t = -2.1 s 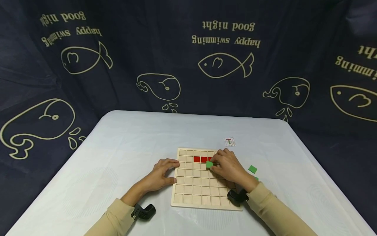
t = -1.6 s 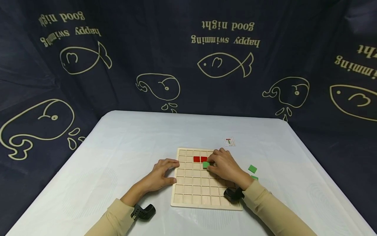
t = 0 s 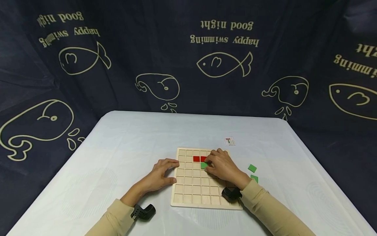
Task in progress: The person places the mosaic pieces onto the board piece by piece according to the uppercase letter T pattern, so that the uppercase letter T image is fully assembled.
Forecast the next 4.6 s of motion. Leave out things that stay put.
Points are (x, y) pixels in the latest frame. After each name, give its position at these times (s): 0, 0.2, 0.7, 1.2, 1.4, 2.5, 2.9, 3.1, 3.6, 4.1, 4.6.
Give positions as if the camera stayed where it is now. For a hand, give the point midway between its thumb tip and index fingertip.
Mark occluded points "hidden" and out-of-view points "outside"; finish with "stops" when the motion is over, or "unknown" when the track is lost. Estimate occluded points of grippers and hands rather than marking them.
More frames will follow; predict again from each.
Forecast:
right hand: (205, 167) (206, 167) (215, 163) (228, 162) (233, 162) (249, 167) (252, 168) (253, 169) (255, 170) (255, 170) (251, 169)

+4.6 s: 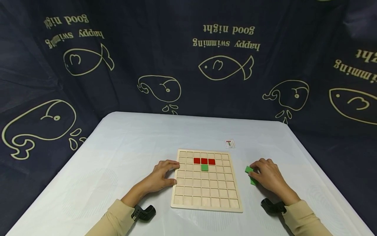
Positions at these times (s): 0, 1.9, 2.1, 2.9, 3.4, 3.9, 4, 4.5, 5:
green square mosaic tile: (249, 170) (208, 172) (206, 174) stops
right hand: (252, 171) (210, 174) (208, 175) (205, 176) (205, 176) (213, 173) (216, 172) (225, 171) (235, 172)

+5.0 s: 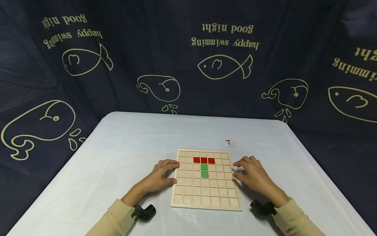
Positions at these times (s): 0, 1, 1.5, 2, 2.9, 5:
green square mosaic tile: (254, 180) (254, 180) (254, 180) (254, 180) (248, 178) (207, 180)
right hand: (235, 171) (250, 179) (254, 181) (255, 182) (250, 180) (207, 183)

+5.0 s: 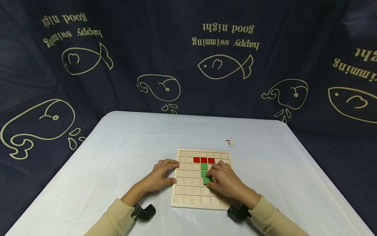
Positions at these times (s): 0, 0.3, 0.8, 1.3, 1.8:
right hand: (207, 183) (205, 183) (205, 183) (205, 183) (211, 175)

